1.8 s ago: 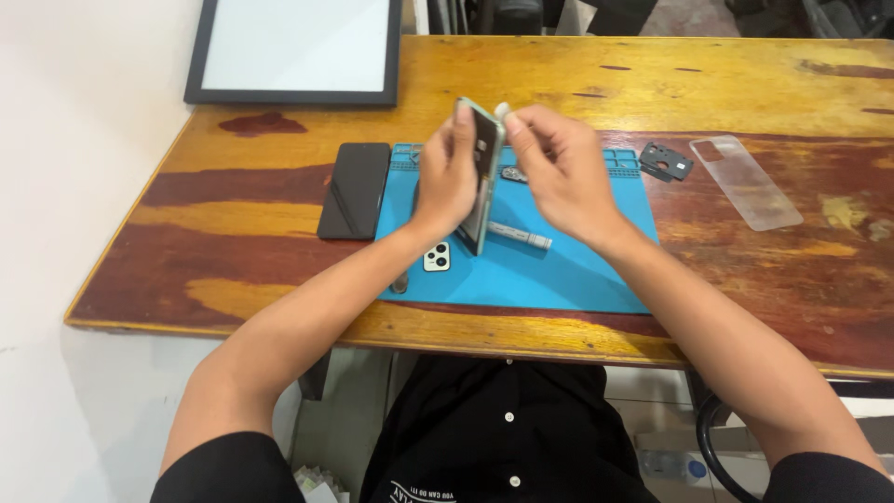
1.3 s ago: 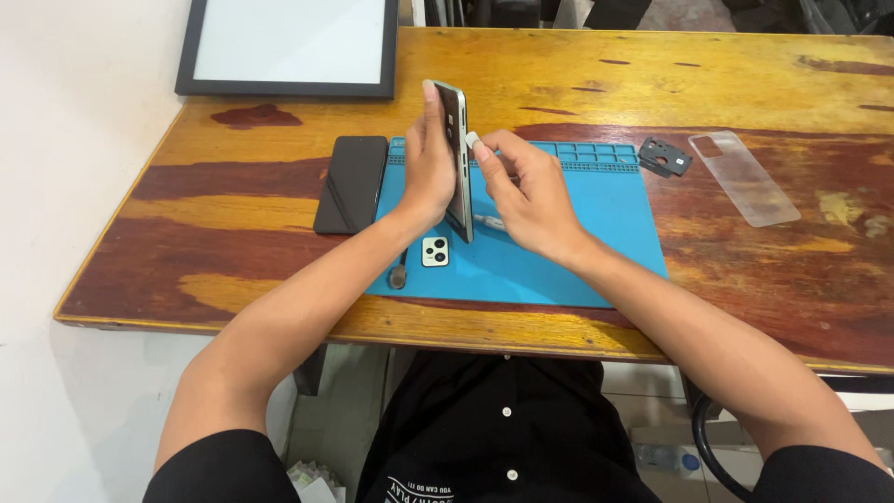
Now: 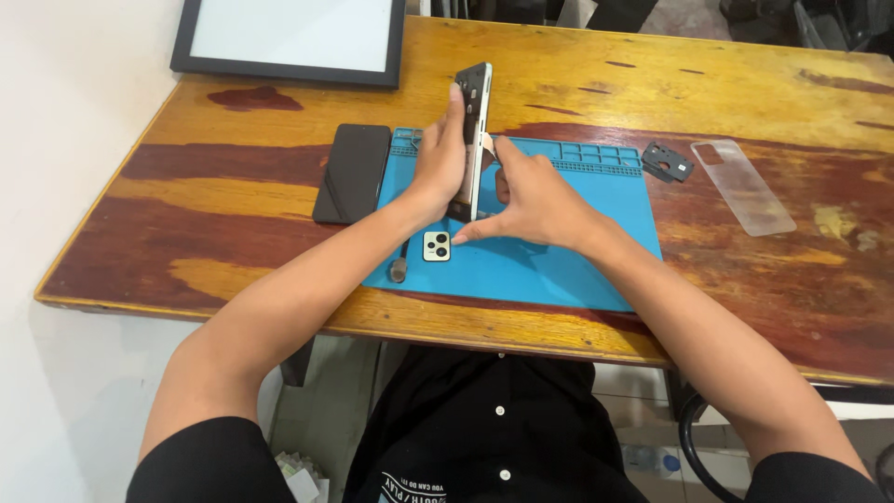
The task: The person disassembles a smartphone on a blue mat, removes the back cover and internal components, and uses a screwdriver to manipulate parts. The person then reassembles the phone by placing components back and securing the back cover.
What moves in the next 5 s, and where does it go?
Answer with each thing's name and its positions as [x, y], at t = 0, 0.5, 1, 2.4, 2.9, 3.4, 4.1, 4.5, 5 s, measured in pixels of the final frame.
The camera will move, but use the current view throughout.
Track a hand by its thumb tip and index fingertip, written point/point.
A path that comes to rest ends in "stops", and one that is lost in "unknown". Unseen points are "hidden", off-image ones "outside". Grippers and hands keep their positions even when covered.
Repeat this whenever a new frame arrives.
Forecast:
opened smartphone with exposed battery: [471, 142] [444, 117] [459, 129] [467, 133] [453, 122] [442, 109] [446, 99] [454, 109] [463, 116]
phone midframe with black top plate: [475, 95] [442, 65] [463, 75] [474, 76] [453, 61] [433, 47] [412, 45] [431, 52] [458, 57]
thin metal pry tool: [489, 145] [451, 195] [479, 170] [466, 210] [466, 208] hidden hidden hidden hidden
silver precision screwdriver: [532, 223] [532, 223] [532, 223] hidden hidden hidden [490, 200] [525, 170] [531, 172]
left hand: [455, 89]/[485, 135] [421, 67]/[452, 123] [440, 73]/[466, 125] [453, 74]/[470, 129] [433, 68]/[463, 124] [414, 66]/[450, 120] [438, 60]/[452, 54] [460, 76]/[467, 70] [483, 92]/[476, 83]
right hand: [460, 243]/[484, 166] [436, 246]/[472, 220] [446, 230]/[500, 189] [432, 230]/[494, 250] [433, 217]/[482, 238] [433, 212]/[478, 217] [469, 191]/[519, 138] [479, 191]/[511, 143] [496, 179]/[517, 149]

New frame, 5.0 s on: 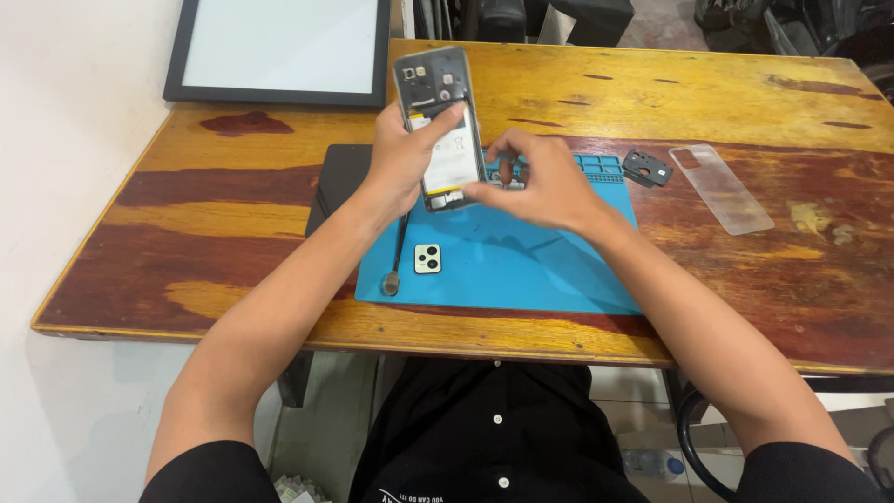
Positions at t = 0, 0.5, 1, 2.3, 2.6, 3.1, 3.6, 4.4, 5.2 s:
opened smartphone with exposed battery: [441, 133] [467, 170] [467, 178] [473, 189] [475, 189] [473, 194] [478, 192] [456, 166] [448, 169]
phone midframe with black top plate: [433, 78] [479, 118] [483, 126] [494, 147] [499, 146] [504, 147] [514, 141] [554, 172] hidden
thin metal pry tool: hidden [556, 132] [559, 135] [561, 130] [560, 128] [563, 126] [569, 121] [585, 134] [511, 240]
left hand: [459, 110]/[452, 101] [489, 138]/[491, 119] [492, 154]/[495, 126] [489, 179]/[501, 107] [491, 183]/[505, 109] [491, 185]/[510, 153] [500, 156]/[514, 149] [437, 98]/[494, 127] [448, 107]/[477, 134]
right hand: [477, 192]/[496, 162] [521, 120]/[510, 113] [525, 122]/[520, 129] [518, 129]/[518, 134] [520, 122]/[513, 127] [524, 122]/[517, 127] [529, 113]/[526, 122] [553, 143]/[554, 150] [516, 292]/[517, 275]

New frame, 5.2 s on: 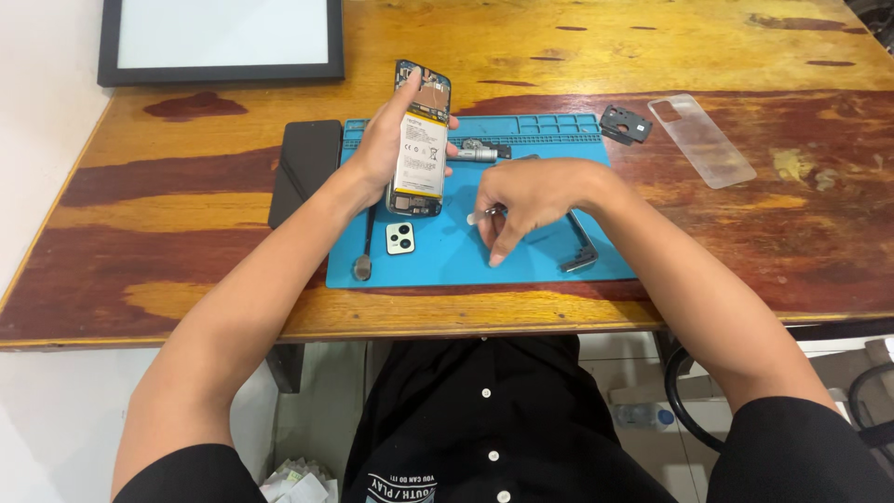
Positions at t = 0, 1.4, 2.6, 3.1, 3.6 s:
opened smartphone with exposed battery: [420, 140] [364, 98] [376, 111] [383, 108] [388, 111]
thin metal pry tool: [490, 212] [494, 214] [491, 212] [498, 122] [494, 124]
left hand: [414, 71]/[450, 100] [344, 36]/[365, 50] [375, 54]/[385, 59] [389, 56]/[396, 67] [350, 49]/[415, 70]
right hand: [498, 266]/[499, 249] [504, 255]/[500, 250] [513, 246]/[512, 234] [487, 136]/[487, 133] [483, 140]/[484, 134]

